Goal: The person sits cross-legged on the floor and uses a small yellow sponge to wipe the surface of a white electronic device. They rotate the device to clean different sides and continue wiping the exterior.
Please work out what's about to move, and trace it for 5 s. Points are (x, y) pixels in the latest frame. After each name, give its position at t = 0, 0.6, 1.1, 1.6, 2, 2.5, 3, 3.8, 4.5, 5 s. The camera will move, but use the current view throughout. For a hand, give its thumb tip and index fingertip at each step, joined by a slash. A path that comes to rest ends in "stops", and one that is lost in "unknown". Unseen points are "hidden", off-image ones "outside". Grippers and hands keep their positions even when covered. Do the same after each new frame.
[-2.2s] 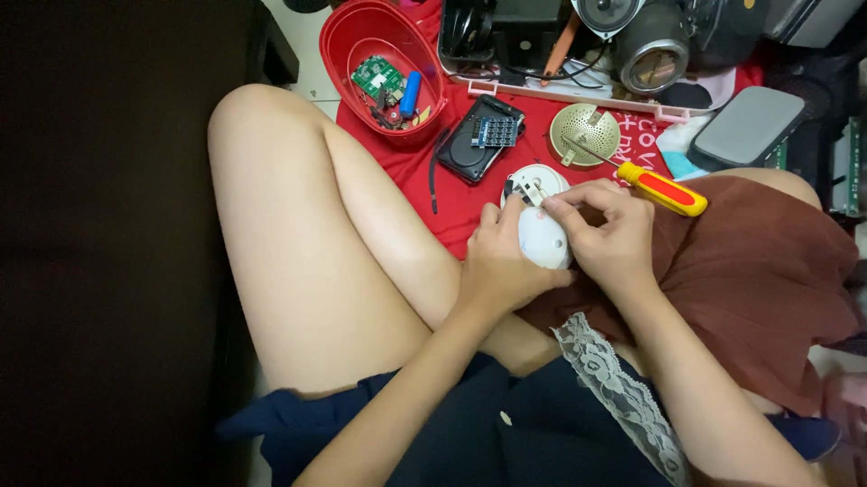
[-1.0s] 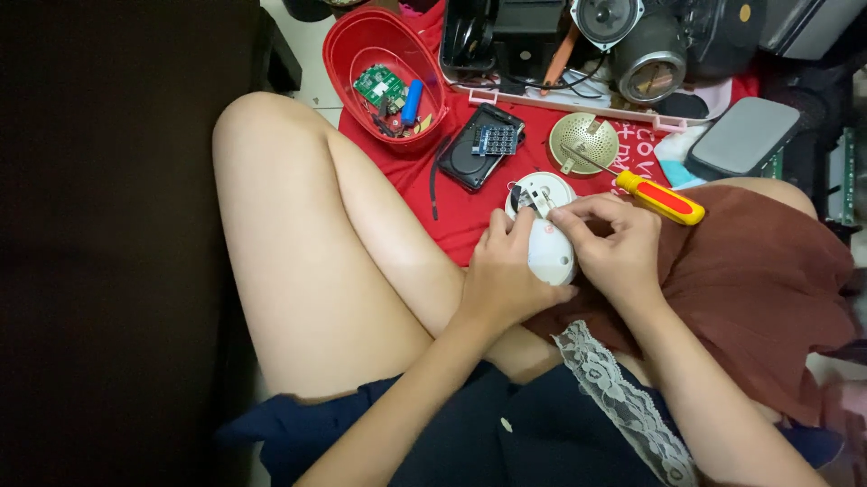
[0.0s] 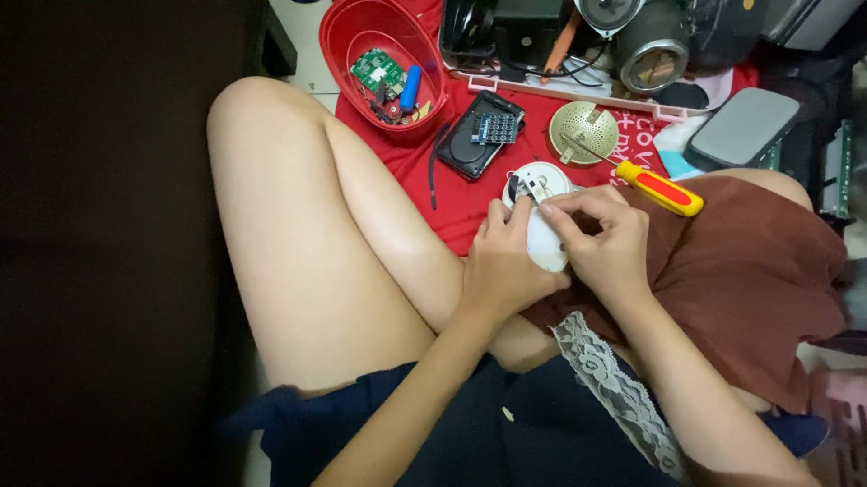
left hand: (572, 270)/(532, 210) (573, 270)/(533, 216) (570, 272)/(530, 216) (542, 221)/(533, 192) (539, 206)/(550, 183) (498, 224)/(509, 225) (518, 204)/(531, 209) (515, 209)/(528, 212) (520, 205)/(523, 215) (540, 200)/(540, 211)
right hand: (544, 208)/(548, 209) (550, 207)/(552, 209) (560, 203)/(565, 202) (548, 193)/(553, 195) (547, 190)/(561, 159) (524, 277)/(574, 189) (520, 279)/(558, 205) (520, 277)/(559, 204) (520, 282)/(558, 206) (513, 282)/(553, 206)

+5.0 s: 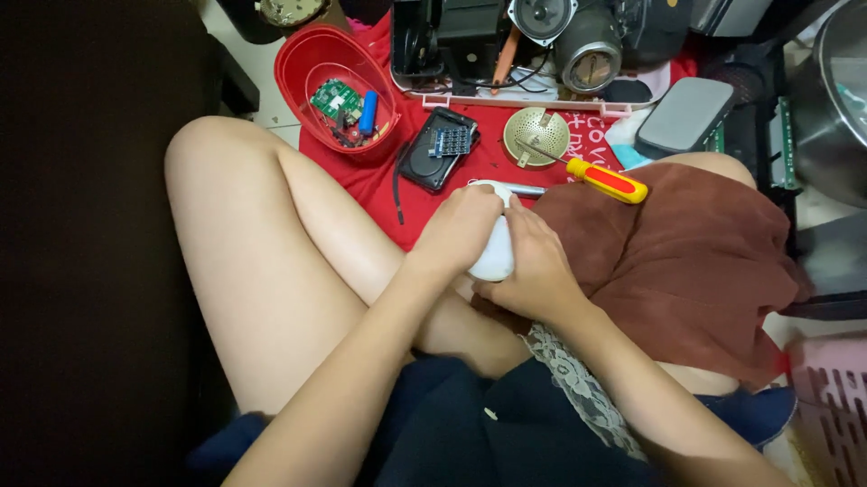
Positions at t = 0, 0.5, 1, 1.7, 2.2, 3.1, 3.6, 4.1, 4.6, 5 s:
left hand: (489, 206)/(491, 217) (489, 211)/(497, 221) (473, 227)/(488, 222) (487, 224)/(494, 226) (478, 222)/(487, 225) (448, 246)/(450, 241) (459, 265)/(453, 256) (450, 253)/(448, 255) (443, 251)/(443, 247) (443, 241)/(447, 242)
right hand: (470, 288)/(503, 211) (476, 287)/(505, 208) (471, 293)/(498, 209) (465, 293)/(497, 210) (462, 300)/(490, 214) (454, 297)/(498, 204) (466, 285)/(497, 224) (466, 292)/(496, 225) (466, 295)/(493, 231) (472, 296)/(495, 232)

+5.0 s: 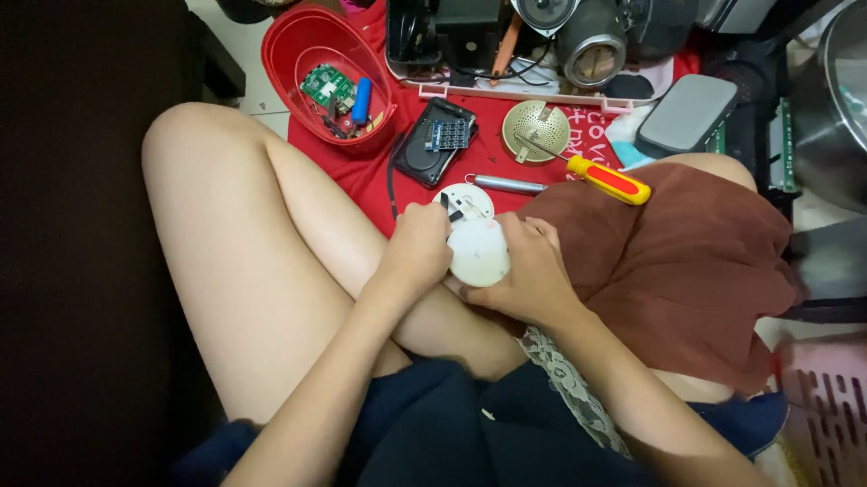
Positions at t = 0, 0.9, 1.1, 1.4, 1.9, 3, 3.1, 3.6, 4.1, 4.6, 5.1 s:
right hand: (464, 294)/(488, 229) (453, 293)/(480, 230) (457, 297)/(478, 231) (461, 297)/(478, 229) (456, 296)/(481, 228) (457, 294)/(485, 229) (453, 292)/(486, 232) (479, 302)/(516, 219) (521, 275)/(521, 244) (451, 293)/(499, 234) (446, 290)/(502, 235)

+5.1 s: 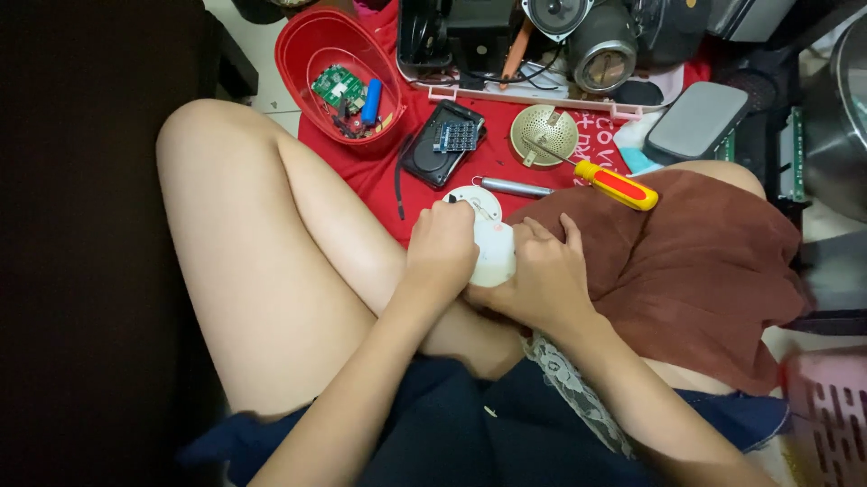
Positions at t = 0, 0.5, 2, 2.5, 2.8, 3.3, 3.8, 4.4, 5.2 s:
left hand: (453, 233)/(458, 234) (454, 228)/(462, 231) (456, 224)/(463, 228) (460, 219)/(473, 219) (472, 217)/(485, 220) (465, 222)/(473, 219) (463, 224)/(465, 224) (465, 235)/(472, 236) (460, 246)/(469, 245)

